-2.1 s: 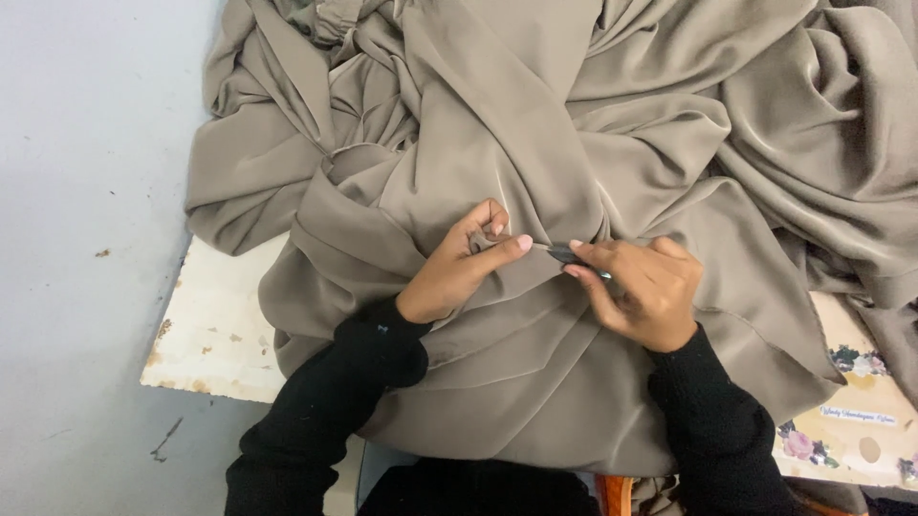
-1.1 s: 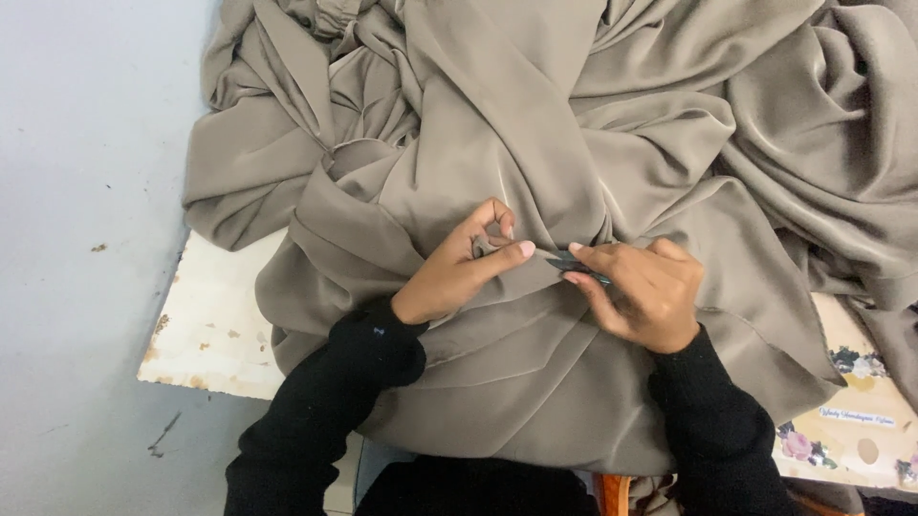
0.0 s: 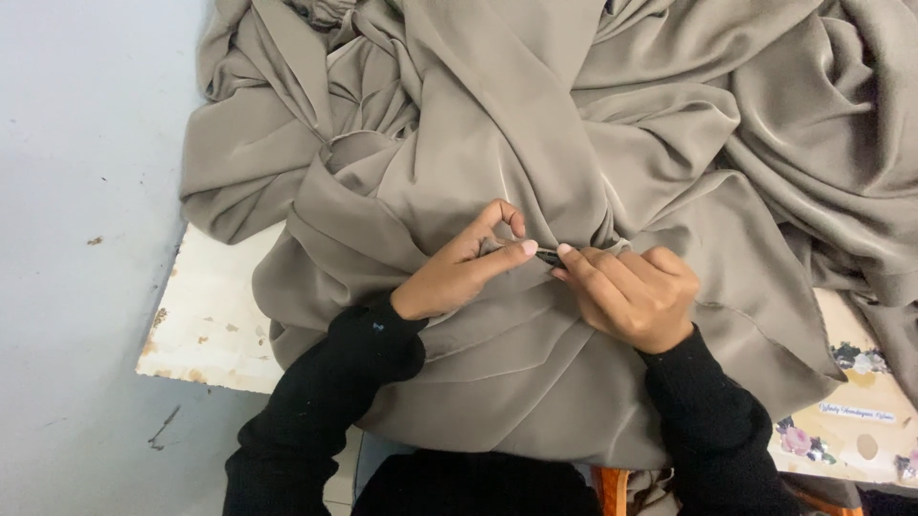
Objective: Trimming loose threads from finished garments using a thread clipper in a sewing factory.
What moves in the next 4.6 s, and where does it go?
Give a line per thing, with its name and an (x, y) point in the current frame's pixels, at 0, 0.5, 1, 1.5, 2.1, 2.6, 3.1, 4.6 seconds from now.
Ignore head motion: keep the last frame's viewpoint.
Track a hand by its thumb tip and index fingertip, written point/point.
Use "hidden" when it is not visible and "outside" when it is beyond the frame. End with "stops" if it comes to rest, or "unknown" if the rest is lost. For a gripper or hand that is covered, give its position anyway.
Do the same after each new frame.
black and teal thread clipper: (554, 258) (611, 252) (575, 256) (564, 256) (565, 257) (554, 261) (553, 261) (565, 261)
left hand: (521, 250)/(515, 237) (510, 227)/(497, 202) (523, 245)/(518, 211) (516, 244)/(519, 211) (514, 245)/(524, 207) (517, 252)/(531, 213) (516, 250)/(531, 213) (520, 253)/(518, 199)
right hand: (571, 264)/(566, 253) (588, 250)/(592, 235) (566, 260)/(574, 240) (573, 259)/(572, 241) (578, 259)/(575, 244) (569, 265)/(564, 249) stops

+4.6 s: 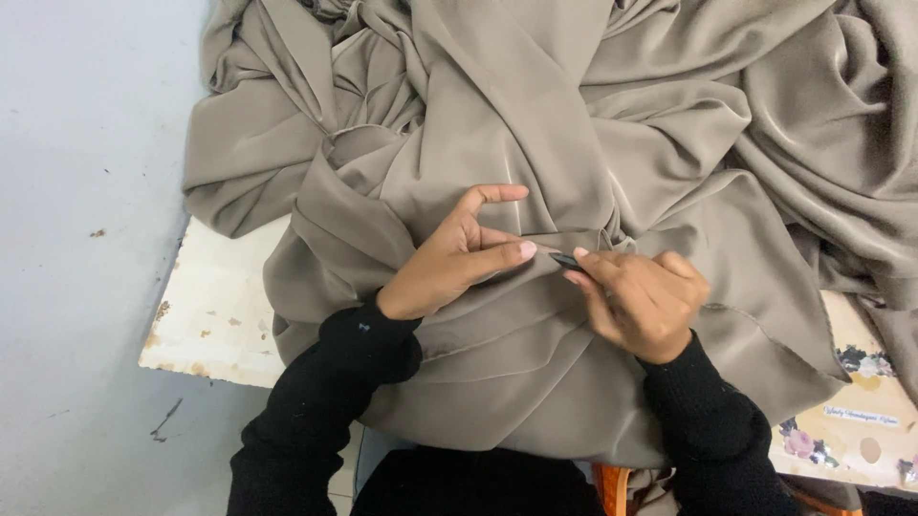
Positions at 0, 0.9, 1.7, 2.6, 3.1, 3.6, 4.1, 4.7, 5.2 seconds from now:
black and teal thread clipper: (569, 262) (557, 267) (602, 281) (579, 263) (565, 257) (622, 265) (576, 269) (566, 264) (566, 265)
left hand: (524, 254)/(523, 198) (522, 260)/(525, 205) (532, 278)/(539, 231) (556, 273)/(512, 250) (551, 268)/(502, 254) (560, 277)/(501, 274) (551, 275)/(504, 259) stops
right hand: (571, 267)/(574, 252) (572, 269)/(567, 260) (573, 272)/(575, 270) (567, 262)/(578, 241) (582, 257)/(578, 253) (588, 253)/(592, 255) (565, 271)/(574, 250) (577, 262)/(575, 252) (574, 266)/(576, 256)

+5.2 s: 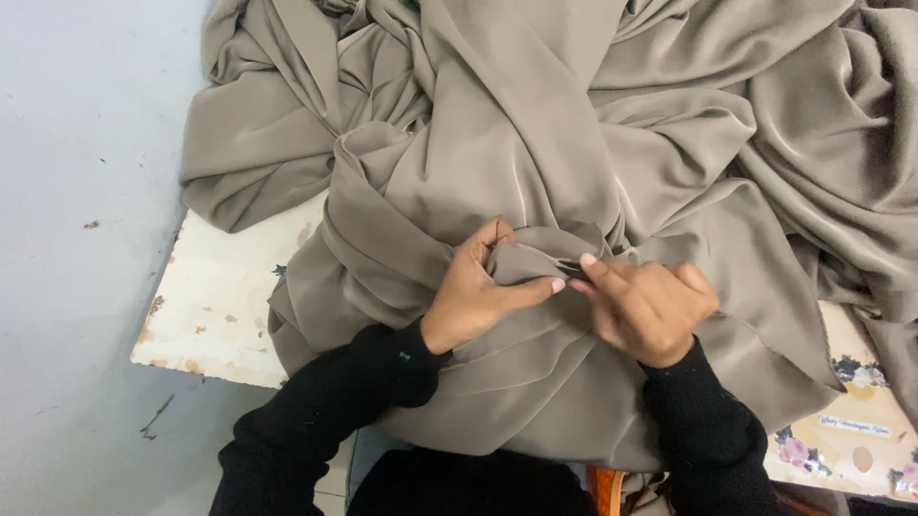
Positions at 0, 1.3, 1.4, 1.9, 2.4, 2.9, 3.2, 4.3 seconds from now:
black and teal thread clipper: (575, 271) (588, 271) (589, 273) (598, 279) (590, 275) (591, 273) (640, 276) (590, 272)
left hand: (563, 286)/(518, 264) (533, 260)/(524, 217) (532, 259)/(523, 217) (520, 250)/(520, 212) (520, 252)/(521, 210) (520, 252)/(520, 211) (538, 259)/(517, 204) (532, 256)/(509, 204)
right hand: (584, 272)/(585, 262) (594, 278)/(598, 260) (596, 278)/(598, 260) (588, 285)/(598, 259) (599, 281)/(602, 259) (604, 278)/(603, 259) (588, 267)/(600, 261) (584, 274)/(592, 257)

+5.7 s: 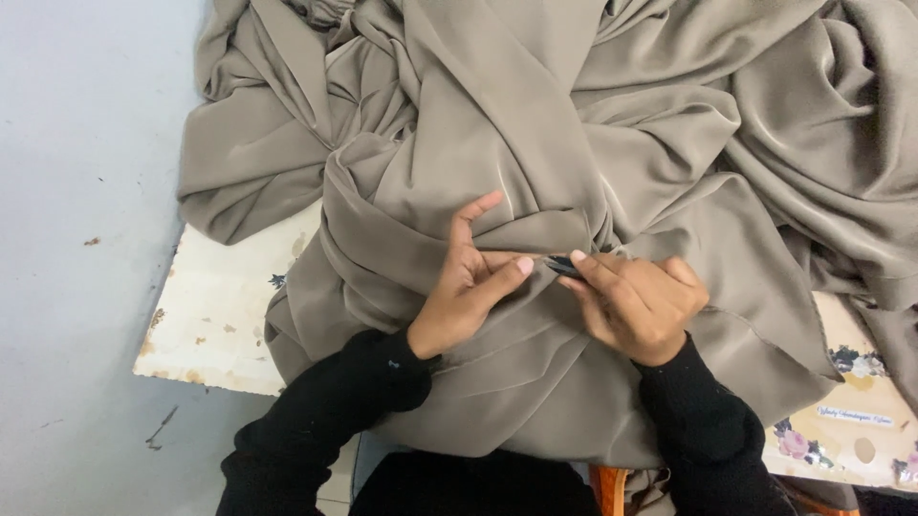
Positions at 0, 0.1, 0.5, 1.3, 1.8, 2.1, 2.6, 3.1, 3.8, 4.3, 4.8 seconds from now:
black and teal thread clipper: (565, 267) (563, 268) (593, 275) (586, 272) (561, 267) (557, 270) (554, 271) (590, 285) (647, 186) (599, 192) (588, 203)
taupe satin garment: (525, 310) (525, 311) (526, 312) (525, 311) (527, 311) (526, 313) (527, 313) (530, 318) (536, 248) (529, 235) (536, 237)
left hand: (525, 266)/(501, 199) (527, 270)/(504, 203) (534, 272)/(512, 205) (526, 246)/(485, 259) (529, 259)/(487, 269) (528, 259)/(485, 269) (530, 263)/(488, 276) (536, 268)/(490, 276) (524, 161)/(504, 149) (527, 166)/(519, 157) (526, 178)/(518, 164)
right hand: (569, 271)/(571, 251) (568, 271)/(571, 254) (563, 276)/(576, 253) (564, 271)/(582, 252) (566, 272)/(571, 257) (573, 267)/(572, 263) (568, 273)/(569, 266) (554, 289)/(567, 279) (606, 195)/(649, 142) (580, 194)/(603, 177) (594, 208)/(614, 186)

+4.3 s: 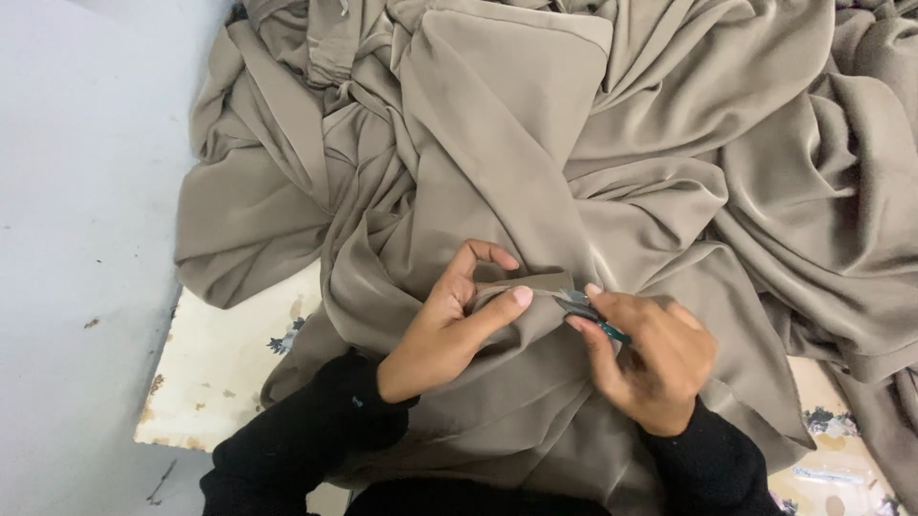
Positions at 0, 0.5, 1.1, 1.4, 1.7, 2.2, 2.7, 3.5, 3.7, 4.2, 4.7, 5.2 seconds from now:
black and teal thread clipper: (591, 315) (580, 327) (636, 327) (603, 341) (598, 351) (588, 356) (627, 355) (572, 369) (618, 363) (573, 356) (689, 328) (787, 295)
taupe satin garment: (524, 355) (530, 363) (530, 355) (528, 361) (537, 382) (549, 399) (536, 403) (533, 423) (531, 411) (529, 407) (527, 389) (531, 374)
left hand: (522, 292)/(515, 274) (521, 309)/(514, 289) (533, 314)/(530, 268) (528, 316)/(549, 320) (536, 342)/(547, 302) (527, 349)/(546, 290) (530, 344)/(533, 310) (525, 389)/(518, 277) (521, 367)/(508, 260) (524, 372)/(519, 264) (434, 331)/(440, 316) (431, 321)/(403, 316)
right hand: (573, 314)/(595, 302) (585, 330)/(605, 316) (601, 328)/(616, 306) (576, 345)/(602, 320) (587, 351)/(598, 334) (592, 357)/(605, 341) (588, 344)/(600, 327) (578, 369)/(579, 357) (595, 365)/(606, 340) (581, 359)/(582, 344) (637, 321)/(655, 326) (750, 272)/(775, 266)

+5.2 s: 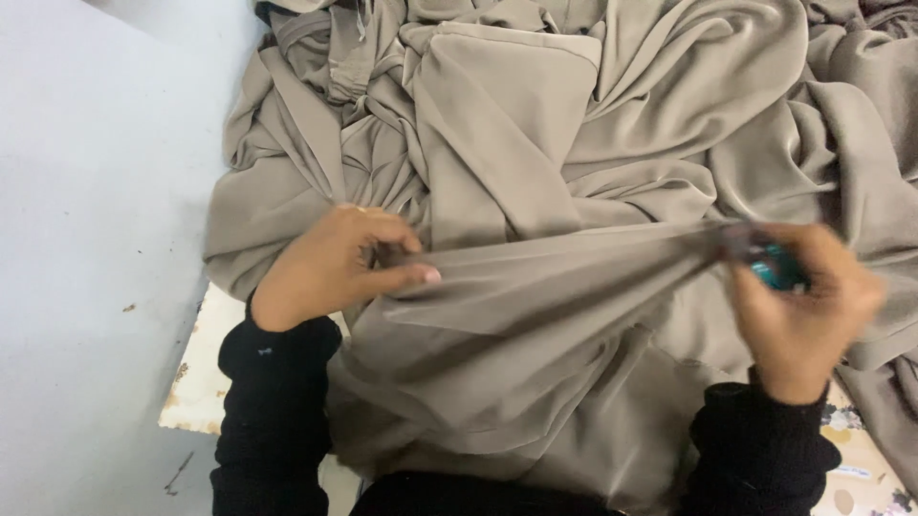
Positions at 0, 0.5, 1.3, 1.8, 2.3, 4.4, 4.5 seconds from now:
black and teal thread clipper: (769, 262) (904, 240) (827, 299) (669, 289) (765, 287) outside (815, 217)
taupe satin garment: (531, 337) (593, 355) (568, 343) (559, 348) (566, 346) (522, 254) (519, 288)
left hand: (437, 282)/(412, 281) (494, 328)/(506, 323) (391, 247)/(389, 245) (520, 304)/(537, 296) (489, 255)/(477, 246) (313, 57)/(300, 24) (358, 73)/(350, 76)
right hand: (734, 244)/(756, 236) (832, 230)/(869, 217) (758, 273)/(771, 277) (627, 287)/(634, 234) (702, 278)/(703, 279) (839, 162)/(857, 167) (766, 193)/(774, 196)

